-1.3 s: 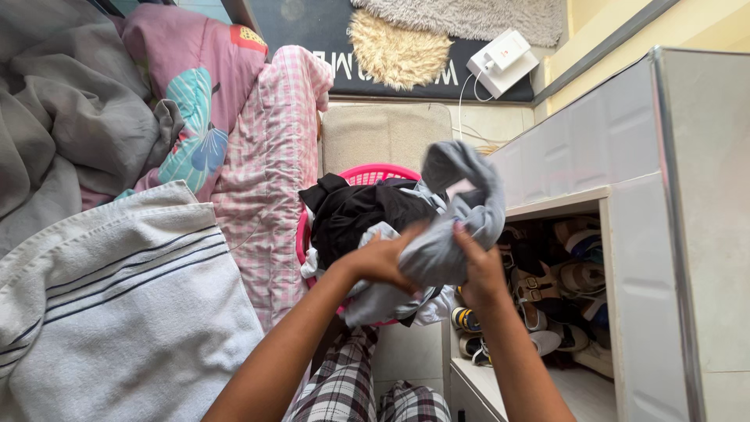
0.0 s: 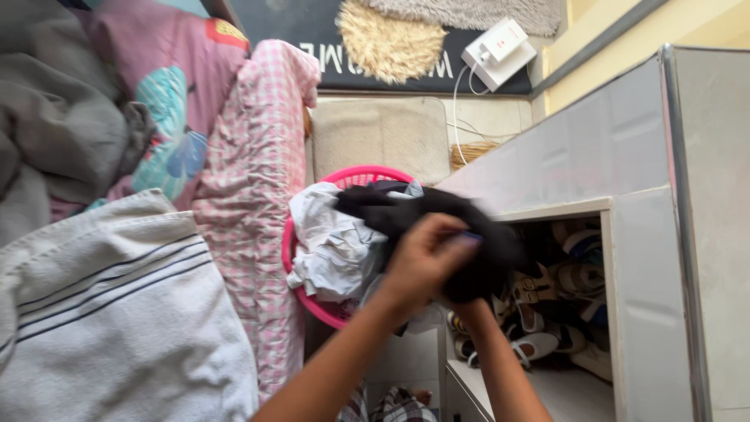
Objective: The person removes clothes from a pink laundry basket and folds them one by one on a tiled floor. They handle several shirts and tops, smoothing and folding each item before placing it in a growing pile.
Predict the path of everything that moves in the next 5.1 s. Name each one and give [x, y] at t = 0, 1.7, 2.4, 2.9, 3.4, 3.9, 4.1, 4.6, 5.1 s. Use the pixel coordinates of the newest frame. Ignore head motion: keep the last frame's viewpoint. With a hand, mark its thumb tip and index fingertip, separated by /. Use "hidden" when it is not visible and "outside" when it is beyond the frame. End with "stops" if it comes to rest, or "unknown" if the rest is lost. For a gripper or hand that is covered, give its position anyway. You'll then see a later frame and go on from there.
grey printed T-shirt: [416, 314] [608, 364] outside outside hidden hidden hidden hidden hidden
black top: [451, 234] outside outside outside hidden hidden hidden hidden hidden
navy track pants with white stripes: [384, 190] [384, 190] [384, 190] [384, 190] [384, 190] [434, 250] [470, 292] [481, 340] [410, 270]
white shirt: [332, 244] [332, 244] [332, 244] [332, 244] [332, 244] [350, 235] [348, 237] [445, 346] outside
left hand: [463, 247]/[458, 237] outside outside outside [424, 282]/[405, 262] [374, 280]/[376, 263] [383, 274]/[380, 258] [461, 295]/[435, 216] [426, 277]/[440, 273]
right hand: [455, 258]/[457, 228] outside outside outside [506, 315]/[504, 297] [465, 279]/[464, 267] [528, 295]/[525, 275] [450, 288]/[458, 260] [425, 331]/[433, 264]

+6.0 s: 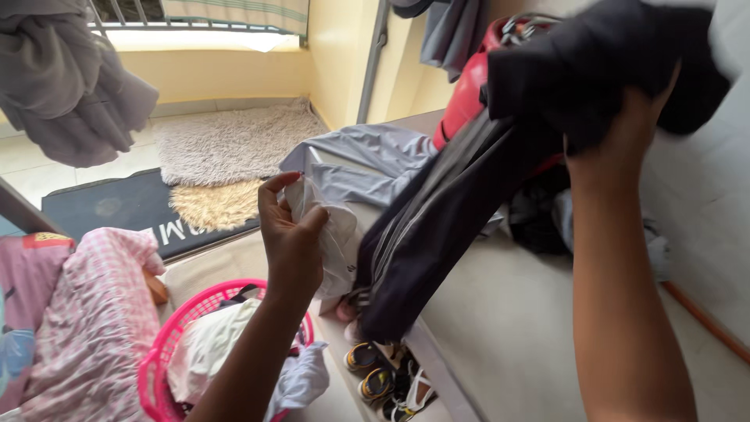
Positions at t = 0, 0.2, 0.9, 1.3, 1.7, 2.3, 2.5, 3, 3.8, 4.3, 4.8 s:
navy track pants with white stripes: [504, 152] [498, 139] [428, 189] [442, 182] stops
white shirt: [332, 246] [359, 247] [354, 297] [442, 215] [572, 205] [683, 203] stops
cream T-shirt with black print: [211, 346] [211, 346] [211, 346] [211, 346] [211, 346] [211, 346] [211, 346] [246, 355] outside outside outside
white garments: [299, 377] [299, 377] [299, 377] [299, 377] [299, 377] [299, 377] [299, 377] [299, 377] [264, 373] [273, 364] [249, 355]
left hand: [322, 214]/[297, 179] [338, 213]/[315, 178] [318, 205]/[296, 165] [520, 180]/[517, 130] [477, 247]/[455, 201] [358, 310]/[344, 296] [310, 366]/[304, 353] [255, 418]/[223, 387] [216, 412]/outside [216, 419]/[219, 412] outside
right hand: [615, 71]/[654, 27] [587, 33]/outside [448, 174]/[456, 179] [445, 236]/[458, 195] [715, 121]/[702, 110] [486, 213]/[486, 214] [325, 347]/[323, 342] [254, 399]/[256, 391] [271, 392]/[276, 394] [278, 399]/[284, 396] outside/[262, 392]

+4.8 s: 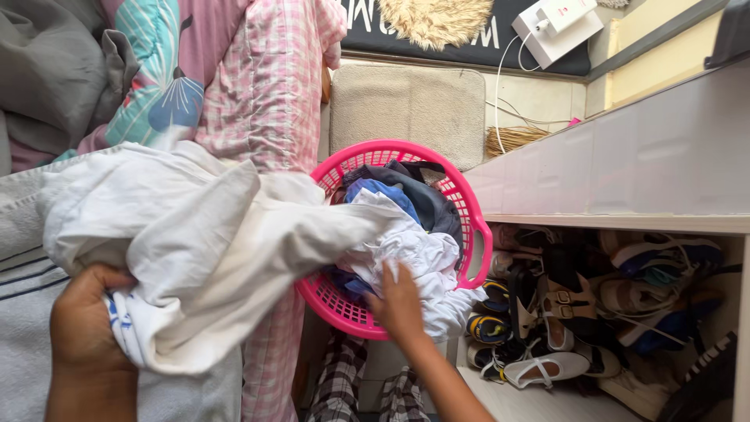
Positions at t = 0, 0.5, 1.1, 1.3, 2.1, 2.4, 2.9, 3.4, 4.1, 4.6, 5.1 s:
cream T-shirt with black print: [211, 275] [280, 266] [303, 213] [304, 210] [253, 278] [271, 271] hidden hidden outside outside hidden
white garments: [404, 252] [377, 251] [275, 275] [270, 264] [284, 263] [326, 237] hidden hidden outside hidden hidden
blue T-shirt: [381, 197] [381, 197] [382, 224] [354, 211] [354, 253] [369, 232] hidden hidden hidden hidden hidden
dark T-shirt with yellow print: [424, 202] [424, 202] [424, 202] [424, 202] [419, 197] [418, 217] hidden hidden outside outside hidden
left hand: [147, 265]/[157, 258] [343, 268]/[360, 264] [203, 286]/[206, 276] [252, 276]/[257, 268] [313, 280]/[306, 271] [367, 265]/[357, 247] unknown
right hand: [371, 295]/[379, 263] [368, 293]/[366, 268] [404, 246]/[412, 234] [355, 280]/[352, 270] [429, 230]/[439, 222] [432, 270]/[431, 243] unknown

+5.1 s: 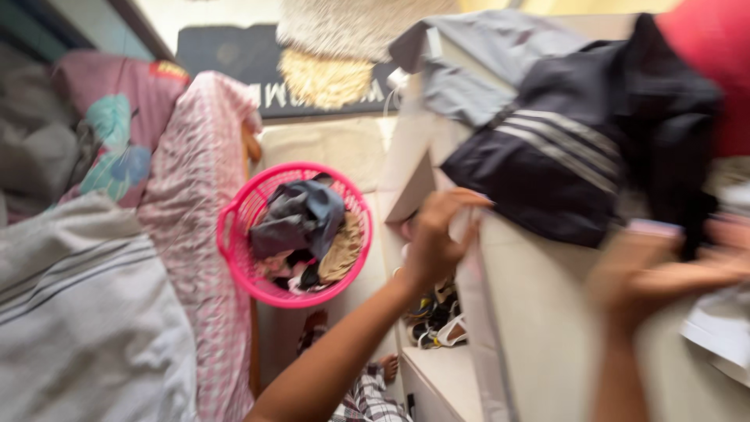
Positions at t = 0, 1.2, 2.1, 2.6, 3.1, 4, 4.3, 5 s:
dark grey shorts: [281, 225] [276, 311] [234, 285] [232, 280] [221, 277] [708, 214] outside outside
green and white patterned garment: hidden [271, 242] [261, 281] [259, 296] [261, 293] outside outside [710, 276]
khaki garment: [341, 249] [341, 249] [341, 249] [341, 249] [332, 243] hidden hidden outside
blue denim garment: [319, 209] [319, 209] [319, 209] [282, 233] [319, 208] stops
left hand: [479, 226]/[481, 207] [256, 316]/[249, 306] [240, 289]/[233, 283] [236, 286]/[226, 278] [230, 287]/[223, 276] outside unknown

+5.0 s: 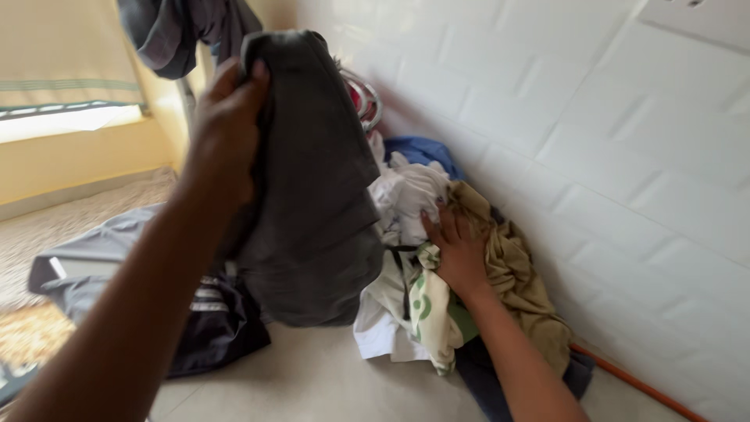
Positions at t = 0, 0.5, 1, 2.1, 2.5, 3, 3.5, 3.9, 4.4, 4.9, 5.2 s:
dark grey shorts: [307, 188] [256, 262] [237, 254] stops
khaki garment: [510, 270] [494, 278] hidden hidden hidden hidden hidden hidden hidden hidden hidden
left hand: [266, 73]/[269, 85] [237, 198]/[217, 174] [172, 378]/[148, 353] outside outside outside outside outside outside outside outside
right hand: [432, 250]/[425, 205] [444, 270]/[444, 229] unknown

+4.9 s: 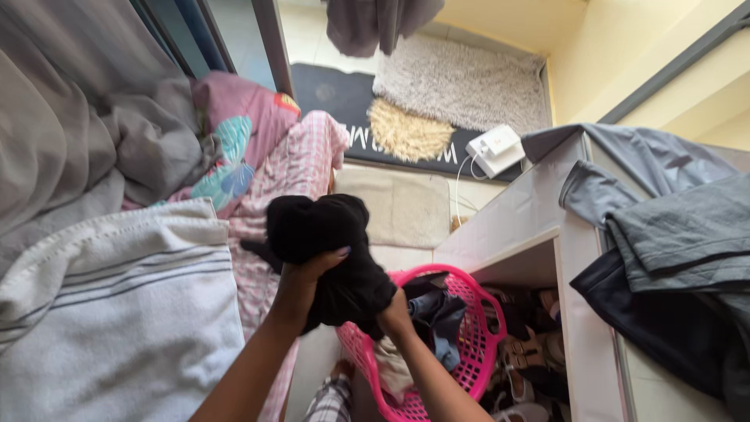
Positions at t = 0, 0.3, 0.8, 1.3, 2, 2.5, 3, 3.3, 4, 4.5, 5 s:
pink laundry basket: [424, 346] [424, 346] [424, 346] [403, 298] [379, 298] [396, 280] stops
blue denim garment: [436, 319] [436, 319] [436, 319] [436, 319] [436, 319] [436, 319] [436, 319] [436, 319] [436, 319] [403, 289] [417, 287]
beige garment: [393, 366] [393, 366] [393, 366] [393, 366] [393, 366] [393, 366] [393, 366] [393, 366] [393, 366] [372, 326] [367, 348]
black trousers: [328, 258] [391, 267] [409, 268] [407, 274] [383, 275] [461, 274] [679, 152] outside outside hidden hidden
left hand: [343, 260]/[347, 245] [350, 286]/[332, 275] [327, 321]/[341, 289] [359, 304]/[364, 300] [329, 366]/[340, 307] [415, 258]/[413, 241] [579, 141]/[568, 123] [663, 64]/[637, 44] [529, 230]/[522, 193] [380, 325]/[367, 310] [356, 352]/[357, 349]
right hand: [366, 300]/[366, 290] [403, 295]/[398, 288] [426, 294]/[416, 293] [401, 302]/[410, 295] [401, 306]/[401, 306] [503, 305]/[511, 282] outside outside [641, 297]/[673, 284] [404, 319]/[423, 312] [425, 347]/[429, 330]

